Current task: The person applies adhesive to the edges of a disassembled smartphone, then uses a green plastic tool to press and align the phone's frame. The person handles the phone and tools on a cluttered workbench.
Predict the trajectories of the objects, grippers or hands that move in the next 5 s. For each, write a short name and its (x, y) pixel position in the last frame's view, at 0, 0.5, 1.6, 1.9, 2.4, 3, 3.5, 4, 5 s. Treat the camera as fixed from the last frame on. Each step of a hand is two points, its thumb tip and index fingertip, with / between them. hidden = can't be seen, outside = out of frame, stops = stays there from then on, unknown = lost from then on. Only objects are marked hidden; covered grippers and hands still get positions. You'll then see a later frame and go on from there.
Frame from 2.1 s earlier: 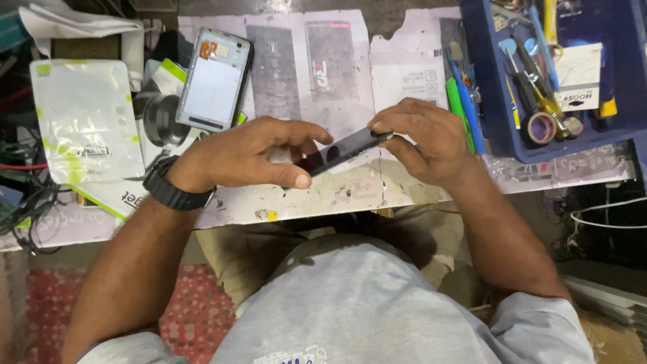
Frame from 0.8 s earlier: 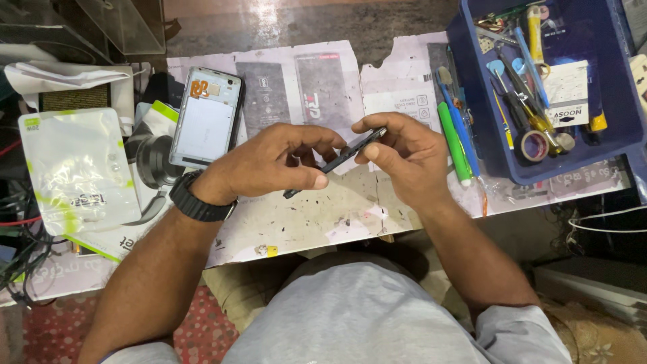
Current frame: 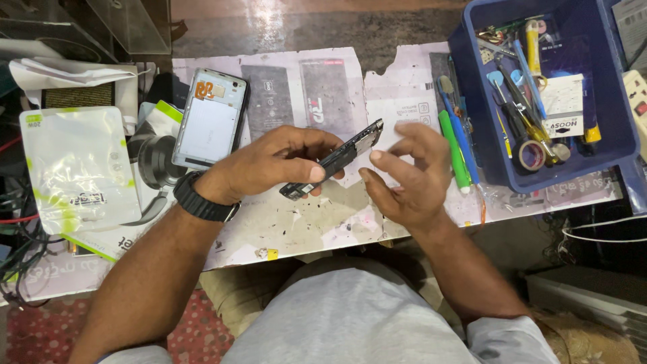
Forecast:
black disassembled smartphone: (335, 160) (337, 166) (339, 167) (339, 167) (341, 167) stops
left hand: (321, 175)/(349, 155) (324, 186)/(345, 155) (328, 191)/(342, 157) (328, 192)/(341, 157) (329, 196)/(340, 163) (332, 197)/(344, 168) stops
right hand: (365, 166)/(380, 153) (357, 173)/(369, 153) (369, 171)/(397, 158) (367, 166)/(396, 150) (373, 163)/(401, 134) (372, 163)/(366, 135) (376, 164)/(365, 139) (381, 154)/(367, 139) (378, 158)/(366, 137)

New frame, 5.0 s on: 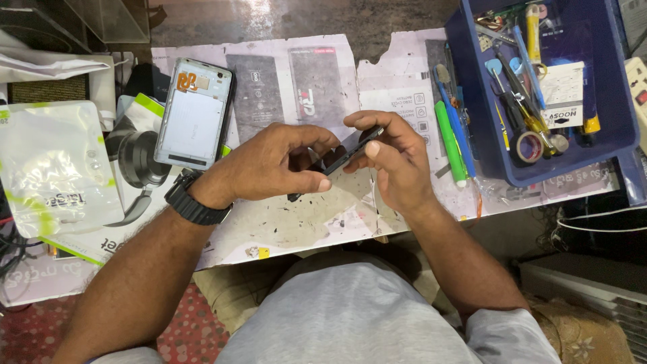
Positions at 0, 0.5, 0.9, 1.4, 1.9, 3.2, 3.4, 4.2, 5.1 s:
left hand: (328, 187)/(336, 158) (328, 188)/(335, 159) (329, 186)/(340, 154) (333, 188)/(342, 150) (335, 188)/(343, 154) (327, 174)/(349, 150) (326, 160)/(342, 152) (327, 165)/(334, 152) (333, 170)/(336, 152)
right hand: (373, 147)/(361, 125) (372, 145)/(360, 125) (370, 149)/(360, 119) (368, 146)/(361, 123) (371, 142)/(361, 123) (370, 136)/(363, 117) (368, 142)/(360, 123) (358, 154)/(357, 126) (363, 151)/(358, 130)

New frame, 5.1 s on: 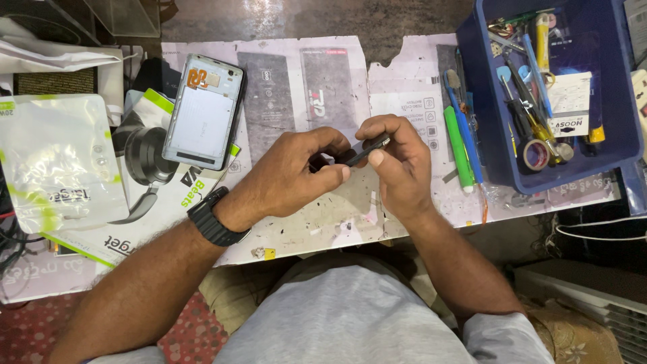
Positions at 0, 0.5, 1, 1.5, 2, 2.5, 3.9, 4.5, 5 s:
black disassembled smartphone: (353, 160) (348, 160) (349, 160) (352, 164) (344, 160) (349, 172) (343, 168) (347, 160) (349, 156)
left hand: (343, 174)/(345, 155) (332, 173)/(353, 158) (334, 173)/(352, 159) (335, 184)/(356, 155) (332, 178)/(353, 153) (332, 194)/(355, 166) (331, 186)/(350, 164) (338, 168)/(350, 157) (342, 171)/(349, 156)
right hand: (374, 155)/(369, 133) (372, 154)/(368, 131) (374, 158)/(368, 134) (384, 149)/(371, 130) (375, 173)/(390, 155) (362, 167)/(373, 167) (358, 165)/(356, 161) (368, 157)/(388, 111) (363, 160)/(384, 117)

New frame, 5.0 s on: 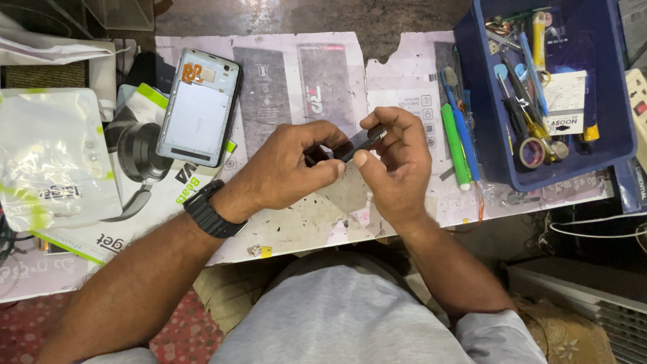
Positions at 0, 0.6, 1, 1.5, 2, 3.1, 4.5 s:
black disassembled smartphone: (346, 153) (346, 148) (345, 146) (343, 149) (346, 151) (336, 147) (329, 158)
green plastic craft knife: (455, 147) (455, 147) (455, 147) (455, 147) (455, 147) (457, 121) (418, 173)
left hand: (338, 168)/(345, 153) (339, 164)/(344, 149) (339, 163)/(344, 149) (338, 160)/(346, 150) (336, 172)/(355, 150) (327, 161)/(343, 153) (319, 172)/(331, 164)
right hand: (360, 156)/(381, 114) (364, 147)/(377, 104) (364, 145)/(376, 102) (451, 133)/(440, 117) (427, 164)/(429, 164) (449, 149)/(464, 135) (440, 186)/(419, 166)

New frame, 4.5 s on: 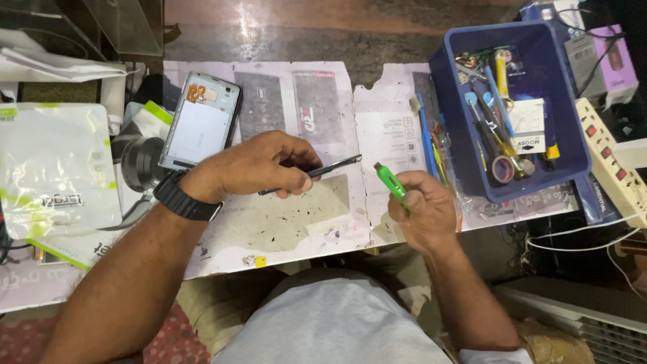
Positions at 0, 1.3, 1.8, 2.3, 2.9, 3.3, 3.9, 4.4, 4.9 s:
green plastic craft knife: (396, 188) (422, 163) (418, 176) (424, 165) (411, 167) (411, 167) (415, 169) (410, 161) (400, 166)
left hand: (306, 185)/(317, 179) (301, 194)/(307, 186) (298, 189)/(298, 179) stops
right hand: (415, 198)/(397, 181) (415, 170)/(411, 152) (405, 180)/(397, 166) (399, 170)/(399, 159) (389, 178)/(386, 158) (387, 177)/(386, 158) (391, 177)/(389, 160) (394, 169)/(388, 154) (378, 174)/(376, 158)

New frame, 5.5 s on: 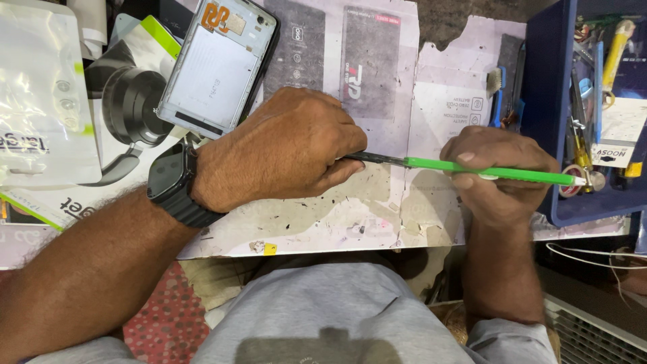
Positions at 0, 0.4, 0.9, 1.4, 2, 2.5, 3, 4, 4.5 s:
green plastic craft knife: (490, 171) (487, 169) (486, 177) (485, 154) (483, 157) (483, 175) (480, 144) stops
left hand: (358, 172)/(340, 155) (359, 171)/(338, 155) (358, 169)/(339, 154) (358, 168)/(340, 154) (356, 166)/(343, 151) (359, 166)/(343, 151) (358, 166)/(344, 151) (358, 164)/(359, 149) (357, 163)/(355, 149)
right hand: (454, 173)/(465, 155) (448, 170)/(459, 151) (451, 176)/(460, 164) (462, 162)/(465, 142) (460, 164)/(464, 145) (451, 173)/(460, 160) (460, 151)/(463, 131) (462, 155)/(460, 135) (462, 158)/(461, 140)

